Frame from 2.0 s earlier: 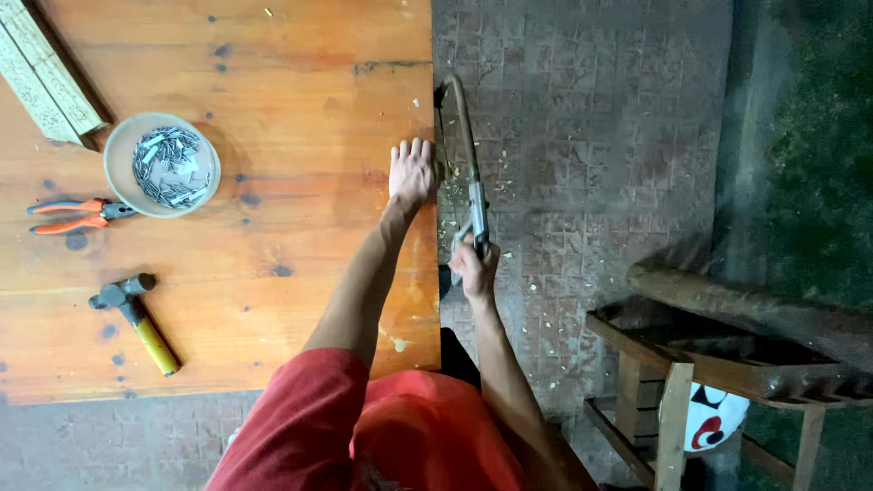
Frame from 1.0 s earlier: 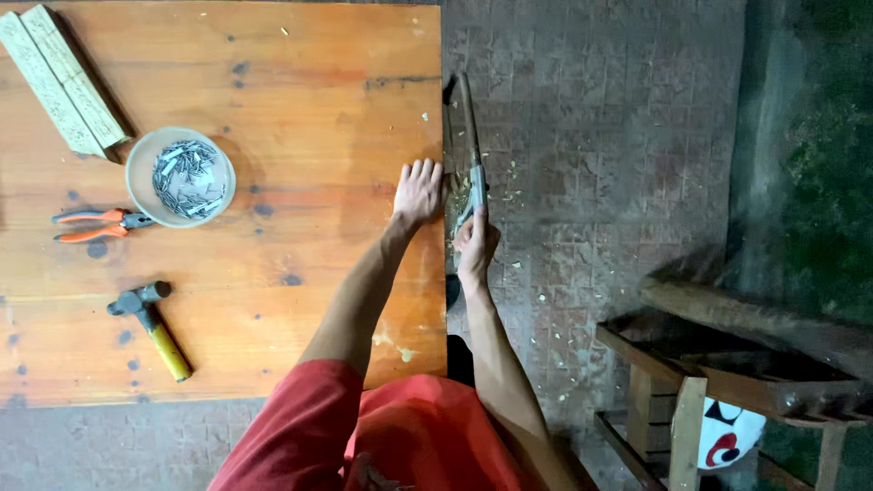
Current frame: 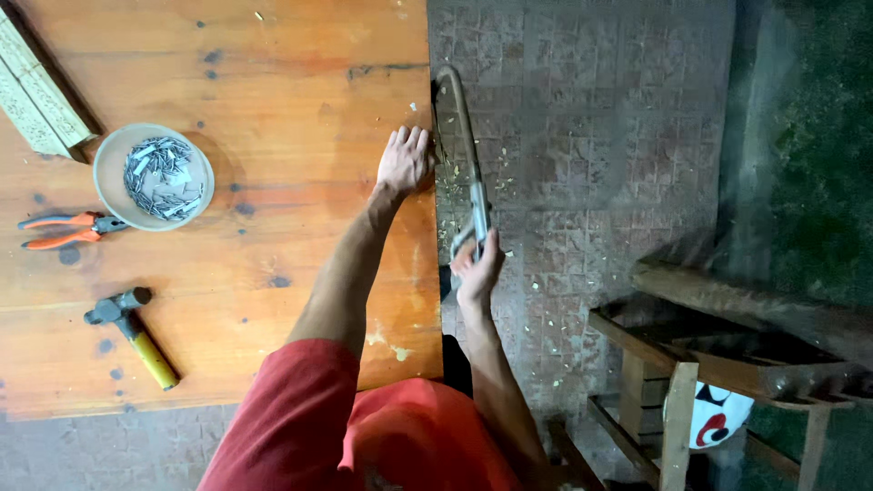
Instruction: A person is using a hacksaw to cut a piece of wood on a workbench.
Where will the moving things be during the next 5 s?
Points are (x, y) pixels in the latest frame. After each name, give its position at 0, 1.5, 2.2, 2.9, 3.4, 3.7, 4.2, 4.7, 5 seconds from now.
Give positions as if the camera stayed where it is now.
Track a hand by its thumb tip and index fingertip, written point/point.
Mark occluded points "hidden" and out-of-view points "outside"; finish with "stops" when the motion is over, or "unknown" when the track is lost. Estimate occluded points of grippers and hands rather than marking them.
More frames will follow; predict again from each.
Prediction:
hacksaw with grey handle: (475, 175) (472, 179) (474, 182) (475, 189) (472, 181) (468, 149) (472, 145) (471, 134) (470, 127)
right hand: (497, 229)/(466, 258) (485, 228)/(456, 268) (491, 238)/(463, 270) (493, 246)/(466, 286) (487, 234)/(457, 268) (486, 194)/(460, 229) (485, 192)/(460, 227) (480, 172)/(451, 207) (486, 152)/(460, 191)

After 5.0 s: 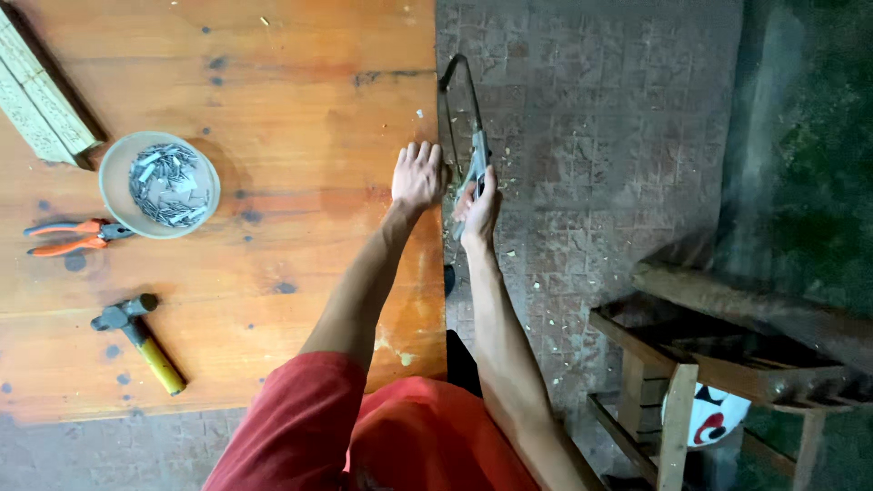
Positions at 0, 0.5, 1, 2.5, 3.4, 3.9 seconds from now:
hacksaw with grey handle: (479, 139) (494, 140) (489, 169) (487, 209) (497, 195) (480, 179)
left hand: (445, 170)/(437, 161) (442, 169)/(433, 159) (440, 166)/(432, 158) (440, 186)/(427, 157) (430, 191)/(437, 166) (422, 202)/(432, 166)
right hand: (494, 165)/(467, 203) (517, 172)/(486, 204) (508, 210)/(481, 248) (509, 256)/(483, 297) (518, 232)/(489, 271) (495, 213)/(468, 252)

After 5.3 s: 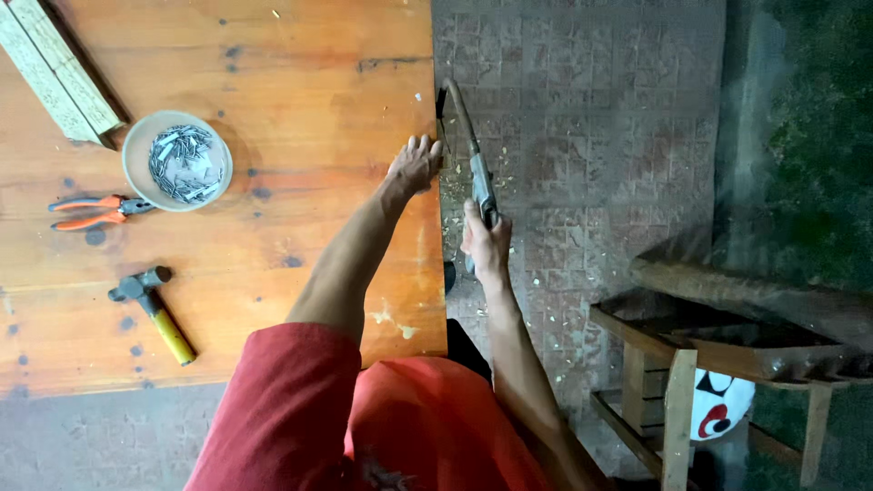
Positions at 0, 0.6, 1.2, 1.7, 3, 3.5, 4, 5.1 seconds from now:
hacksaw with grey handle: (479, 164) (467, 128) (467, 137) (474, 157) (481, 138) (487, 124) (479, 117) (486, 178)
left hand: (425, 188)/(433, 154) (426, 185)/(434, 150) (425, 189)/(435, 157) (425, 189)/(432, 154) (428, 179)/(435, 148) (425, 181)/(435, 150) (436, 174)/(436, 149) (420, 182)/(434, 152)
right hand: (467, 201)/(467, 233) (453, 162)/(455, 182) (454, 160)/(460, 182) (458, 200)/(460, 221) (466, 163)/(482, 184) (480, 141)/(493, 160) (471, 148)/(486, 166) (470, 233)/(474, 255)

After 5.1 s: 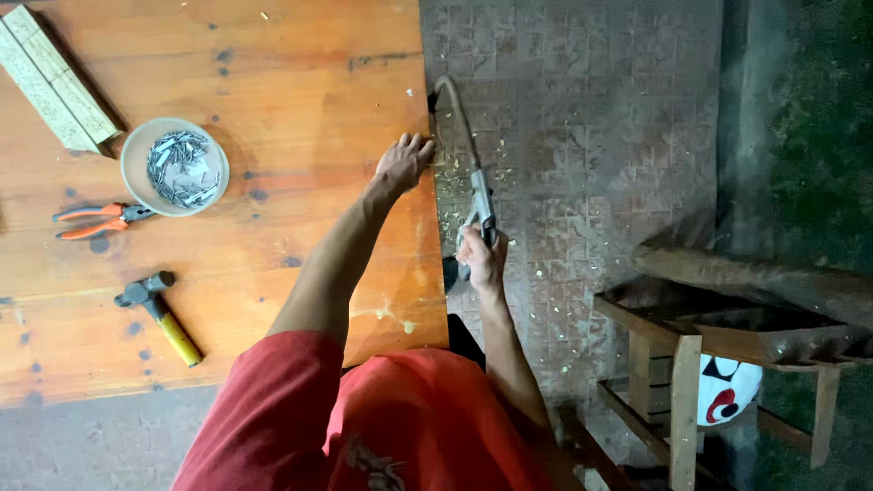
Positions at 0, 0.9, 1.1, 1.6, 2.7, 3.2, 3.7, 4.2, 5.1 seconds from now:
hacksaw with grey handle: (479, 173) (482, 170) (483, 164) (460, 103) (480, 158) (476, 135) (457, 117) (462, 106) (499, 121)
small wood piece: (432, 153) (436, 142) (435, 148) (436, 143) (440, 146) (438, 149) (441, 151) (440, 146) (452, 157)
left hand: (416, 179)/(428, 149) (418, 155)/(426, 137) (421, 156)/(429, 144) (421, 157)/(429, 137) (431, 151)/(429, 140) (428, 159)/(431, 141) (428, 156)/(426, 137) (423, 161)/(428, 142) (457, 169)/(449, 165)
right hand: (464, 229)/(469, 251) (465, 227)/(471, 251) (465, 226)/(472, 245) (447, 147)/(449, 171) (464, 212)/(467, 232) (463, 172)/(473, 191) (444, 153)/(449, 175) (468, 130)/(458, 171) (546, 166)/(521, 193)

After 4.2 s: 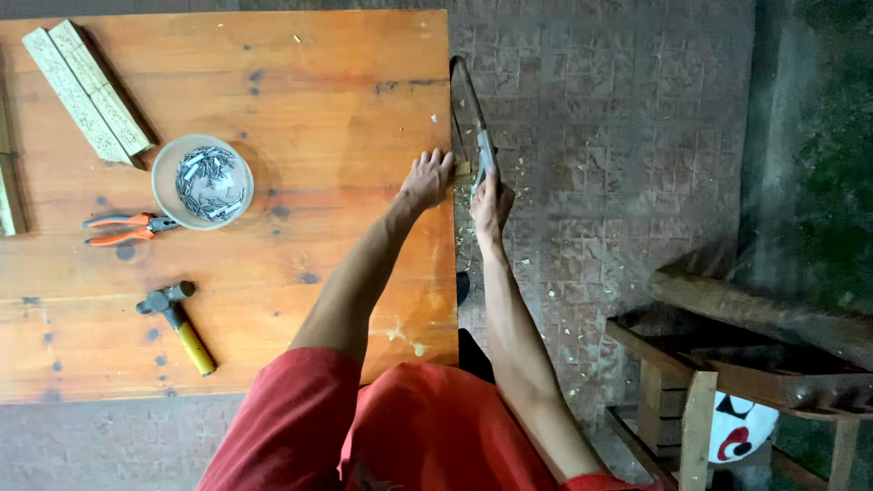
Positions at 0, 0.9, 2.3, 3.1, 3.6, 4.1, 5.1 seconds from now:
hacksaw with grey handle: (484, 136) (521, 154) (493, 195) (479, 162) (480, 142) (481, 177) (476, 148)
small wood piece: (460, 169) (472, 183) (454, 168) stops
left hand: (442, 183)/(448, 164) (476, 195)/(468, 190) (452, 169)/(440, 164) stops
right hand: (489, 161)/(477, 200) (567, 201)/(540, 227) (503, 236)/(483, 273) (487, 190)/(464, 226) (490, 157)/(470, 190) (471, 232)/(479, 213) (480, 165)/(464, 201)

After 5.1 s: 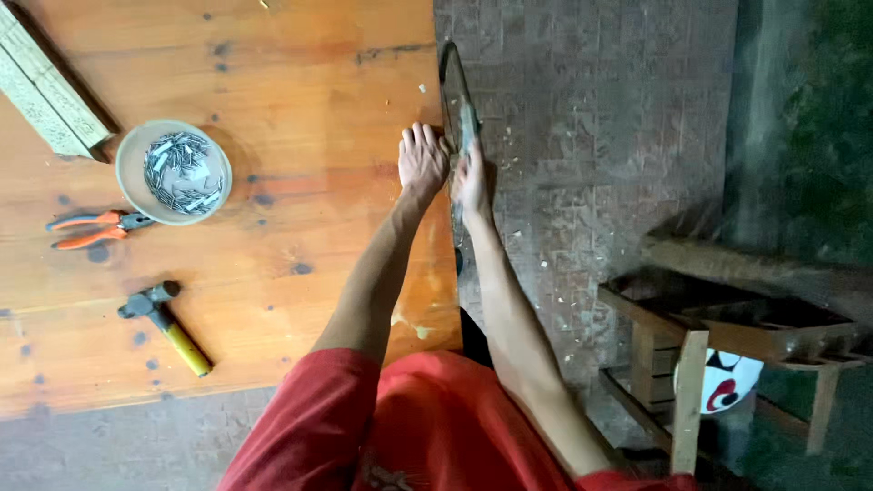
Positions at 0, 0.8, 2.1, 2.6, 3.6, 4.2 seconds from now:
hacksaw with grey handle: (468, 117) (485, 150) (468, 115) (465, 116) (496, 175) (496, 178)
right hand: (473, 137)/(458, 176) (501, 174)/(475, 216) (480, 134)/(462, 177) (474, 144)/(455, 186) (518, 218)/(494, 259) (518, 226)/(492, 267)

